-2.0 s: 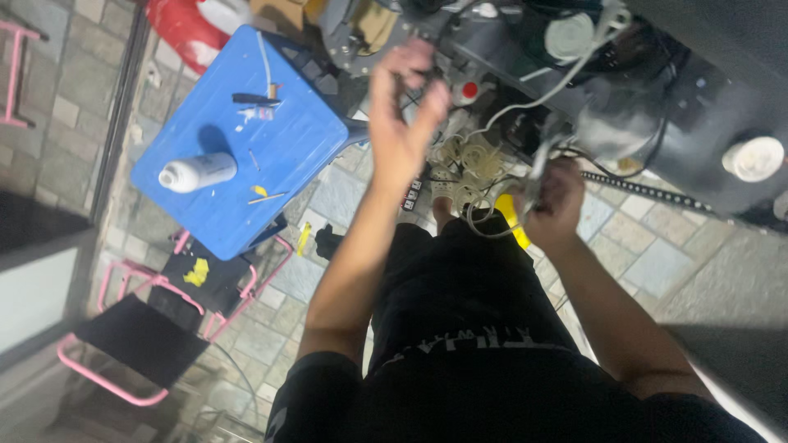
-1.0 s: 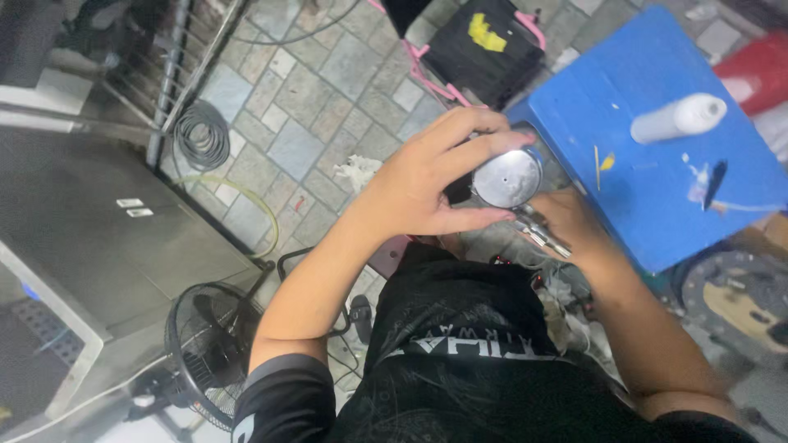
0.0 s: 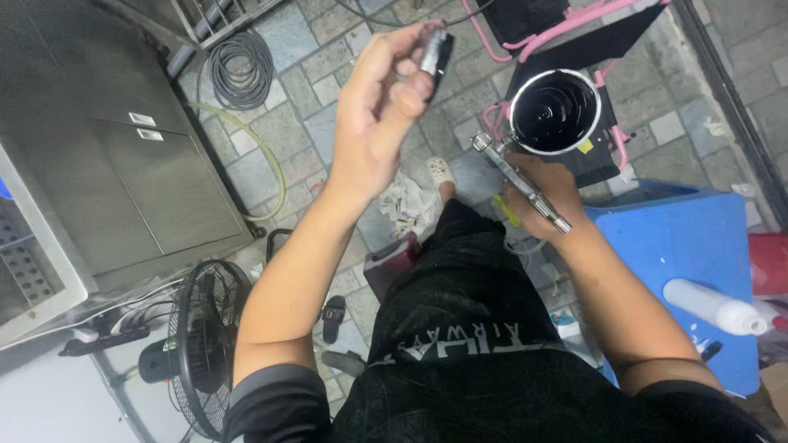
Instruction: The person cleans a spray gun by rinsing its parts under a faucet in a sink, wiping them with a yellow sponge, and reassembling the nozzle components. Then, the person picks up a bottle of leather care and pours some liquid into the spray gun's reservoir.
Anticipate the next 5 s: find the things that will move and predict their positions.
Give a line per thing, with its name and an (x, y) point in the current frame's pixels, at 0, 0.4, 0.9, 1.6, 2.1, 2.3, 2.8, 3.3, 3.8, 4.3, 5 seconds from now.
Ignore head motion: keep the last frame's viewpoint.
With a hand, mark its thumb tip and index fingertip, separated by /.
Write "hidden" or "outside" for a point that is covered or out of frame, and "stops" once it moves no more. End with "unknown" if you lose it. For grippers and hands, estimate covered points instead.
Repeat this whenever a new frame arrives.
metal spray gun with paint cup: (532, 158) outside outside outside outside outside outside outside outside outside outside
round metal cup lid: (435, 59) (240, 16) (142, 49) outside outside outside outside outside outside outside outside
left hand: (433, 90)/(431, 39) (218, 29)/(230, 16) (132, 55)/(139, 53) outside outside outside outside outside outside outside outside
right hand: (510, 185)/(503, 161) (437, 11)/outside outside outside outside outside outside outside outside outside outside

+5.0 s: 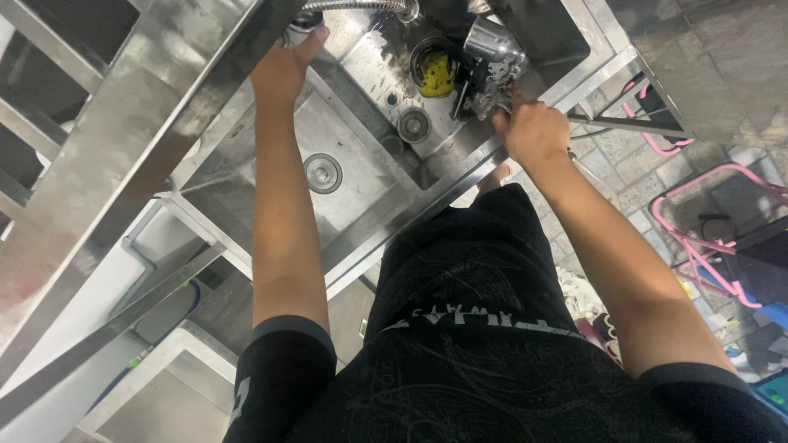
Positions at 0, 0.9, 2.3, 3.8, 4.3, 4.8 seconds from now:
metal spray gun with paint cup: (495, 68) (435, 69) (454, 71) (437, 68) (435, 68) (441, 70)
round metal cup lid: (304, 21) (335, 70) (298, 24) (327, 61) (319, 50) (304, 36)
left hand: (325, 33)/(293, 2) (352, 85)/(326, 58) (312, 31)/(295, 17) (343, 67)/(320, 51) (333, 56)/(318, 44) (322, 46)/(292, 24)
right hand: (494, 117)/(521, 82) (446, 120)/(442, 101) (465, 129)/(468, 88) (454, 116)/(445, 97) (451, 117)/(447, 109) (457, 120)/(446, 91)

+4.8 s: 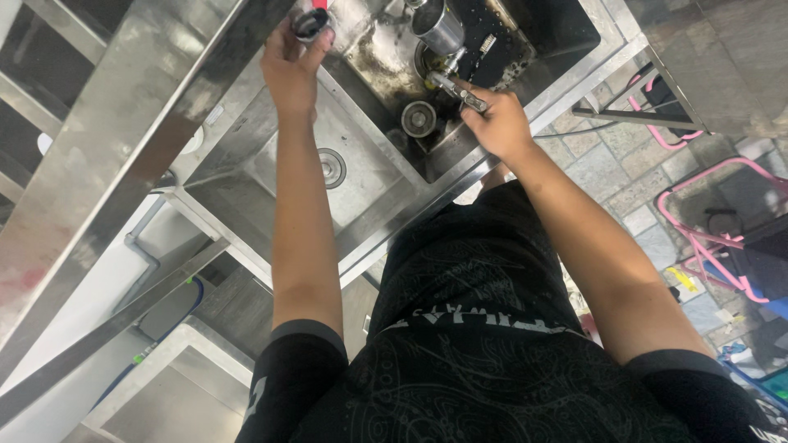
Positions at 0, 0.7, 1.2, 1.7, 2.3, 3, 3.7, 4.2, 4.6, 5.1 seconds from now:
metal spray gun with paint cup: (449, 59) (504, 58) (526, 56) (555, 76) (567, 84) (533, 89) (466, 46) (526, 49) (556, 66) (539, 71)
round metal cup lid: (309, 25) (313, 23) (378, 47) (432, 25) (427, 28) (435, 25) (419, 31) (447, 19) (443, 13) (440, 20)
left hand: (327, 35)/(296, 13) (338, 35)/(295, 6) (400, 60)/(368, 29) (450, 29)/(431, 25) (424, 9)/(429, 16) outside/(438, 6) (410, 11)/(421, 0) outside/(442, 3) outside (441, 7)/outside
right hand: (465, 110)/(453, 81) (508, 117)/(520, 69) (546, 123)/(554, 71) (546, 142)/(569, 96) (556, 152)/(579, 103) (532, 143)/(532, 125) (480, 97)/(479, 73) (523, 105)/(527, 85) (547, 126)/(546, 107) (535, 123)/(539, 104)

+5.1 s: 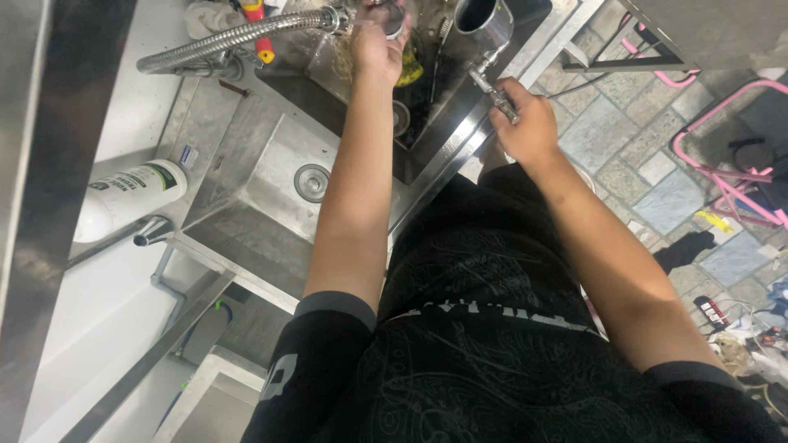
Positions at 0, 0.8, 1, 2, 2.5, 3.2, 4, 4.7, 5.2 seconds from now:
metal spray gun with paint cup: (489, 57) (402, 63) (401, 63) (442, 55) (473, 53) (483, 56) (423, 62) (397, 64) (439, 71)
round metal cup lid: (389, 18) (323, 65) (326, 76) (378, 36) (398, 21) (401, 10) (337, 56) (289, 80) (245, 101)
left hand: (387, 5)/outside (298, 69)/(308, 49) (296, 76)/(318, 51) (382, 28)/(385, 25) (393, 7)/(400, 7) outside (343, 75)/(320, 31) (239, 116)/(219, 118) (250, 103)/(215, 108)
right hand: (495, 110)/(496, 90) (426, 112)/(422, 90) (424, 111)/(419, 89) (458, 115)/(459, 81) (479, 112)/(488, 82) (487, 111)/(491, 86) (445, 113)/(444, 92) (423, 114)/(418, 88) (459, 119)/(457, 108)

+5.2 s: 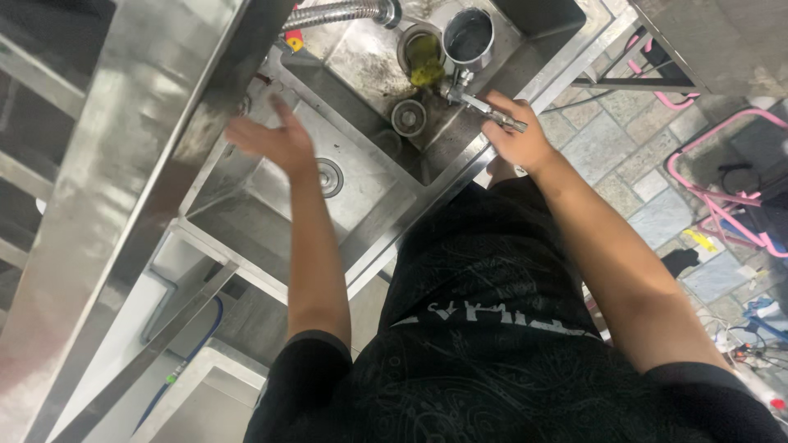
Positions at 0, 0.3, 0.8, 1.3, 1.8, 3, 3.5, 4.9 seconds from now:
metal spray gun with paint cup: (469, 74) (487, 62) (509, 45) (442, 58) (442, 54) (528, 96) (563, 85) (553, 96)
round metal cup lid: (265, 90) (239, 100) stops
left hand: (273, 91)/(237, 94) (363, 59)/(357, 46) (400, 49)/(402, 42) (306, 77)/(298, 69) (354, 85)/(352, 76) (490, 92)/(480, 63) (529, 153)/(534, 133) (512, 98)/(506, 70)
right hand: (485, 124)/(484, 112) (506, 121)/(505, 91) (527, 109)/(539, 55) (463, 116)/(461, 95) (463, 112)/(456, 85) (516, 139)/(513, 132) (541, 130)/(539, 120) (534, 145)/(531, 136)

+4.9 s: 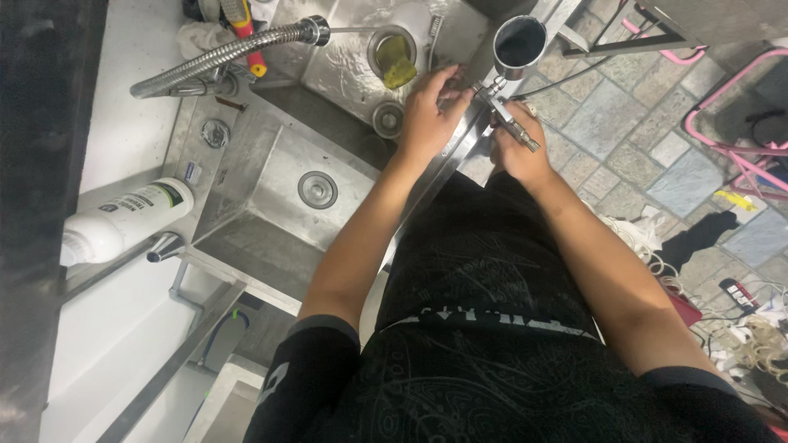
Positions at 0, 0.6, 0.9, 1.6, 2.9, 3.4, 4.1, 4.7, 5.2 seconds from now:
metal spray gun with paint cup: (507, 81) (498, 83) (496, 78) (488, 76) (409, 71) (385, 71) (438, 79) (475, 98) (473, 97)
left hand: (466, 90)/(456, 64) (464, 90)/(456, 78) (461, 90)/(454, 77) (453, 90)/(448, 79) (398, 97)/(399, 90) (376, 96)/(374, 88) (409, 99)/(394, 74) (444, 107)/(432, 90) (444, 109)/(433, 90)
right hand: (498, 133)/(494, 124) (493, 129)/(487, 121) (490, 125)/(484, 119) (487, 124)/(479, 117) (433, 115)/(423, 95) (415, 111)/(404, 94) (446, 119)/(435, 115) (476, 130)/(469, 127) (474, 131)/(468, 128)

